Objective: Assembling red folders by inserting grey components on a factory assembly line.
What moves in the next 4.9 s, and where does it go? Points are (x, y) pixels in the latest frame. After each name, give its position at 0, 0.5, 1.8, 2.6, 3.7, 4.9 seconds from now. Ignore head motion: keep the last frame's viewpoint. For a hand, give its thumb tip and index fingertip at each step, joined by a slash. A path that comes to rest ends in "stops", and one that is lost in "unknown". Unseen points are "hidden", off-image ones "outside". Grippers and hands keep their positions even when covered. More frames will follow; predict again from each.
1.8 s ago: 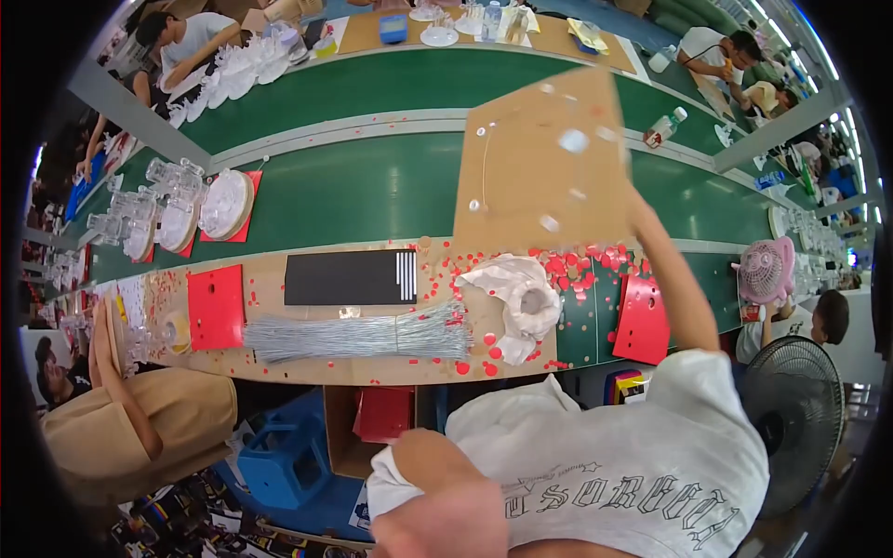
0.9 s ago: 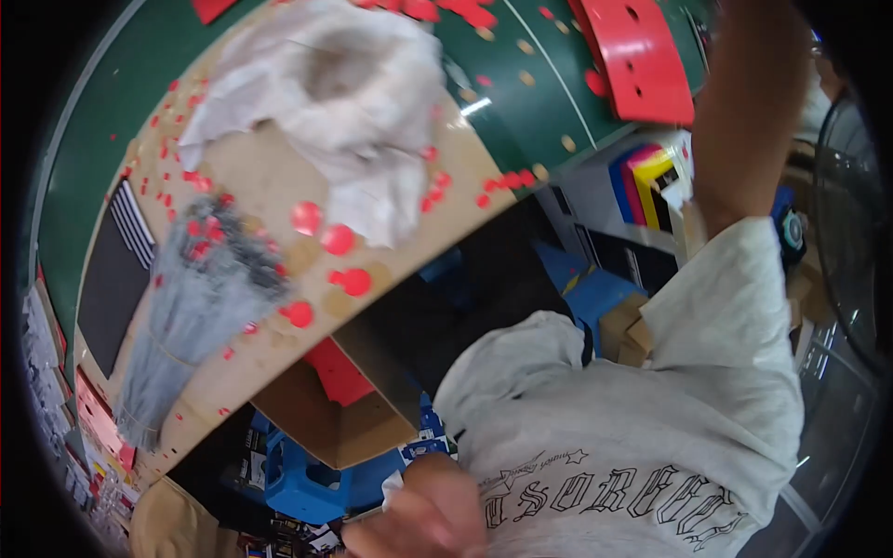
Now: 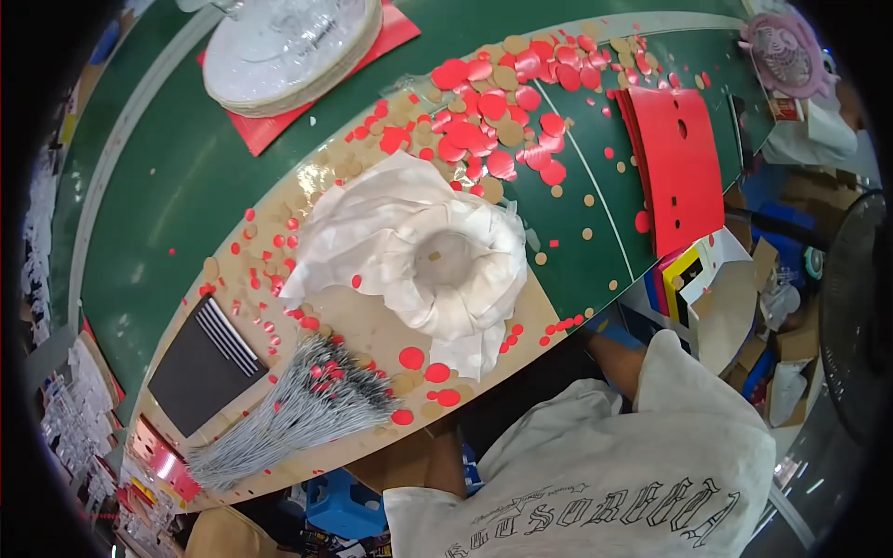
thick stack of red cardboard sheets: hidden hidden (658, 275) (684, 281) (733, 403) (629, 357)
left hand: (373, 402)/(374, 393) (402, 372)/(402, 362) (671, 355)/(685, 339) (669, 359)/(687, 345) (677, 402)/(665, 366) (606, 399)/(461, 446)
right hand: (540, 318)/(536, 315) (573, 355)/(561, 336) (669, 276)/(666, 257) (683, 294)/(675, 267) (775, 401)/(817, 428) (650, 315)/(642, 309)

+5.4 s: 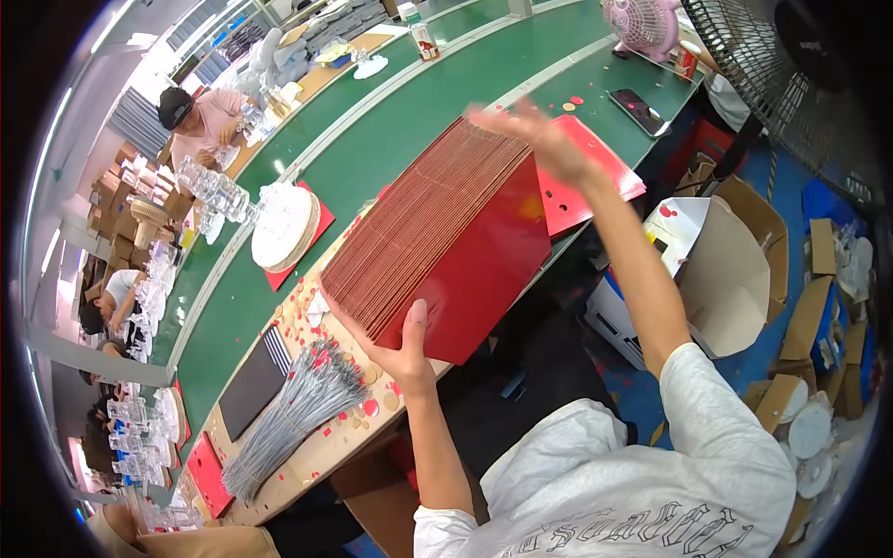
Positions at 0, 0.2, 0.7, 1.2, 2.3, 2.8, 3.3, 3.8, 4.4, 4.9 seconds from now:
thick stack of red cardboard sheets: (440, 240) (441, 241) (444, 243) (435, 236) (440, 236) (454, 233) (494, 246) (456, 232) stops
left hand: (423, 307)/(327, 283) (409, 320)/(352, 296) (440, 328)/(385, 314) (424, 331)/(359, 312) (459, 319)/(438, 306) (490, 316)/(370, 304) (479, 341)/(454, 324) (473, 313)/(462, 305) (449, 328)/(421, 308) (459, 324)/(426, 308)
right hand: (530, 89)/(487, 91) (519, 125)/(469, 148) (569, 134)/(497, 159) (553, 102)/(497, 123) (543, 138)/(494, 144) (552, 134)/(505, 148) (566, 198)/(529, 179) (539, 201)/(507, 185) (531, 196)/(493, 166) (529, 201)/(499, 165)

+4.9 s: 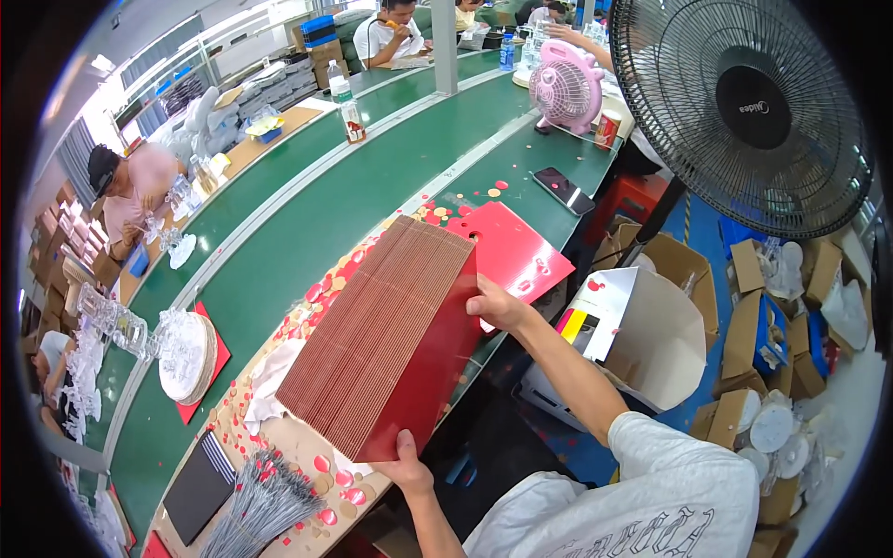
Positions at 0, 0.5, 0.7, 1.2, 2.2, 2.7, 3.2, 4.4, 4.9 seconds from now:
thick stack of red cardboard sheets: (386, 338) (400, 339) (407, 339) (393, 340) (408, 342) (424, 341) (411, 359) (348, 316) (416, 292)
single red die-cut cardboard sheet: hidden hidden hidden hidden hidden hidden hidden (348, 316) (413, 285)
left hand: (404, 430)/(366, 416) (425, 434)/(368, 416) (415, 436)/(391, 422) (418, 438)/(381, 418) (426, 363)/(342, 274) (423, 368)/(346, 287) (397, 386)/(327, 297) (261, 338)/(273, 322) (358, 308)/(371, 298)
right hand: (465, 307)/(429, 265) (482, 310)/(450, 285) (483, 313)/(463, 300) (469, 321)/(444, 278) (450, 322)/(421, 269) (468, 309)/(471, 270) (475, 388)/(487, 351) (412, 218)/(393, 232) (422, 213)/(420, 230)

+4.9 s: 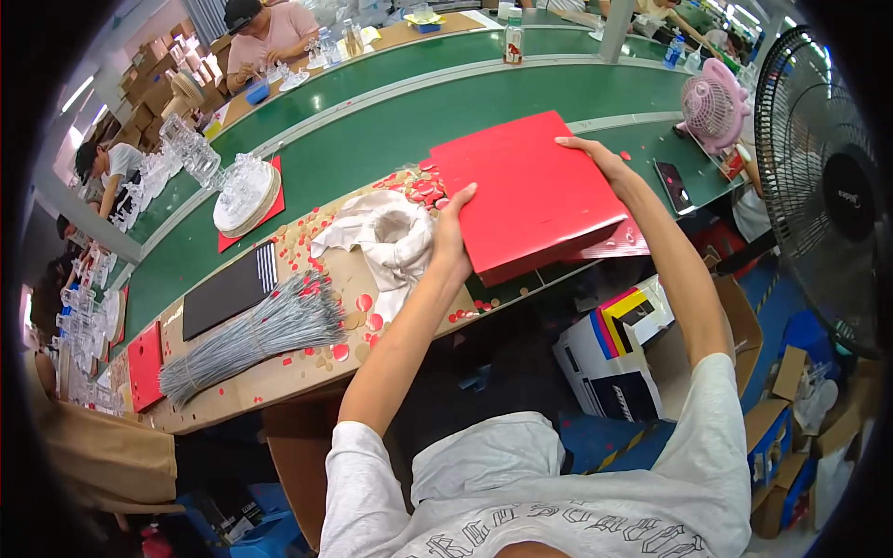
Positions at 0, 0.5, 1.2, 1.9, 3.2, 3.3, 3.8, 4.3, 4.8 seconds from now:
thick stack of red cardboard sheets: (525, 198) (486, 209) (482, 221) (496, 216) stops
single red die-cut cardboard sheet: (525, 191) (487, 202) (483, 213) (498, 209) (502, 211) (503, 212) (502, 214) (503, 215) (494, 216)
left hand: (473, 184)/(485, 185) (432, 197)/(442, 197) (429, 205)/(433, 204) (444, 197)/(451, 200) (420, 233)/(424, 218) (421, 240)/(425, 220) (441, 256)/(428, 225) (476, 272)/(427, 232) (472, 272)/(430, 223)
right hand: (558, 139)/(549, 153) (515, 152)/(508, 165) (509, 161)/(507, 179) (525, 161)/(518, 178) (552, 159)/(546, 167) (553, 162)/(545, 167) (554, 173)/(554, 168) (558, 174)/(553, 170) (556, 171)/(555, 153)

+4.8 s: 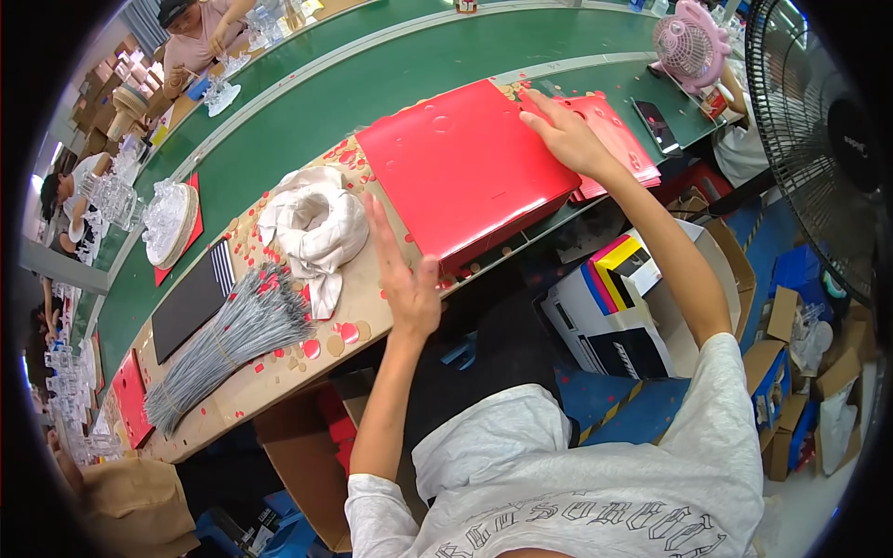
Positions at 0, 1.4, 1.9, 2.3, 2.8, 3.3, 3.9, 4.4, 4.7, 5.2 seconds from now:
black foam sheets with white striped ends: (193, 303) (193, 303) (193, 303) (193, 303) (193, 303) (193, 303) (193, 303) (170, 305) (120, 420) (389, 446)
left hand: (437, 242)/(380, 194) (461, 173)/(431, 132) (432, 158)/(414, 123) (444, 254)/(391, 222) (452, 251)/(401, 227) (464, 244)/(408, 219) (257, 420)/(267, 398) (252, 462)/(261, 439) (199, 489)/(147, 518) (384, 413)/(384, 404)
right hand: (521, 115)/(517, 97) (475, 144)/(444, 133) (511, 139)/(508, 111) (544, 158)/(551, 140) (554, 160)/(554, 138) (564, 149)/(561, 132) (233, 276)/(233, 258) (193, 271)/(176, 241) (136, 383)/(84, 372) (432, 417)/(403, 419)

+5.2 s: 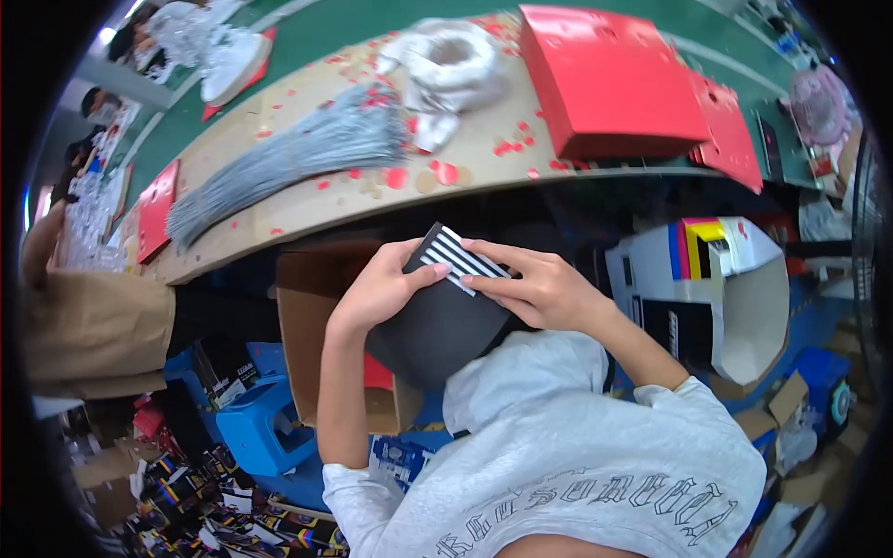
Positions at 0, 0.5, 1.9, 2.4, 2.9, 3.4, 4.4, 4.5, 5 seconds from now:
black foam sheets with white striped ends: (440, 307) (494, 319) (642, 148) (642, 148) (642, 148) (642, 148) (604, 204) (603, 203) (613, 171)
single red die-cut cardboard sheet: (617, 74) (617, 74) (617, 74) (617, 74) (604, 91) (608, 80) (749, 117) (718, 130) (721, 111)
small black foam pad: hidden hidden (604, 85) (596, 89) (588, 92) (592, 87) (755, 124) (720, 141) hidden
left hand: (449, 269)/(449, 262) (506, 287)/(505, 294) (595, 284)/(585, 256) (591, 171)/(579, 154) (600, 178)/(583, 164) (609, 168)/(591, 150) (525, 193)/(521, 187) (520, 185)/(519, 184) (554, 146)/(556, 143)
right hand: (498, 293)/(471, 279) (530, 325)/(528, 312) (609, 88)/(612, 85) (586, 93)/(589, 89) (613, 28)/(596, 13) (600, 2)/outside (743, 45)/(740, 34) (716, 56)/(716, 79) (686, 39)/(681, 24)

